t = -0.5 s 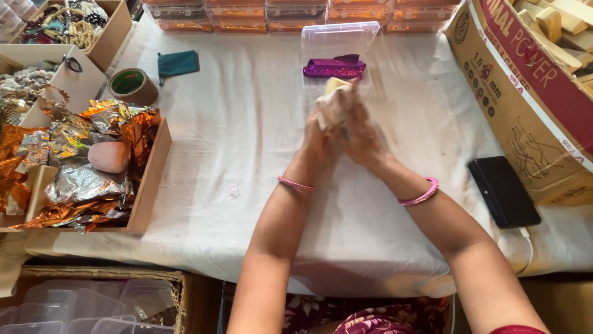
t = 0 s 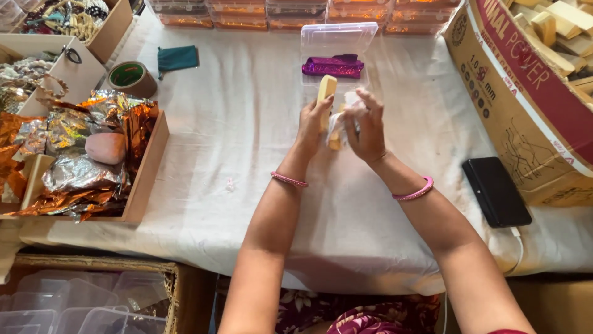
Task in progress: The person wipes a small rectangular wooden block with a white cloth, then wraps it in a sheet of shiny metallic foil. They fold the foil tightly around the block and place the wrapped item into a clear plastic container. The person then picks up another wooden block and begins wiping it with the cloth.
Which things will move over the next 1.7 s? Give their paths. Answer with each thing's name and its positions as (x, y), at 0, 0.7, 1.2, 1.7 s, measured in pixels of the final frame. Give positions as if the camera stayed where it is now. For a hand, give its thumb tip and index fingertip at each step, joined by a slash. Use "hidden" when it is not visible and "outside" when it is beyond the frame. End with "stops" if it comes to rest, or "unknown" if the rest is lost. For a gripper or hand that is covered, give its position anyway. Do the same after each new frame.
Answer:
small pale wooden block: (325, 100) (327, 106) (338, 115) (333, 124)
white cloth: (345, 115) (361, 119) (356, 118) (348, 107)
left hand: (328, 99)/(334, 96) (322, 97)/(331, 95) (340, 103)/(346, 94) (335, 104)/(347, 111)
right hand: (344, 116)/(348, 107) (371, 94)/(371, 84) (359, 99)/(360, 86) (346, 103)/(348, 86)

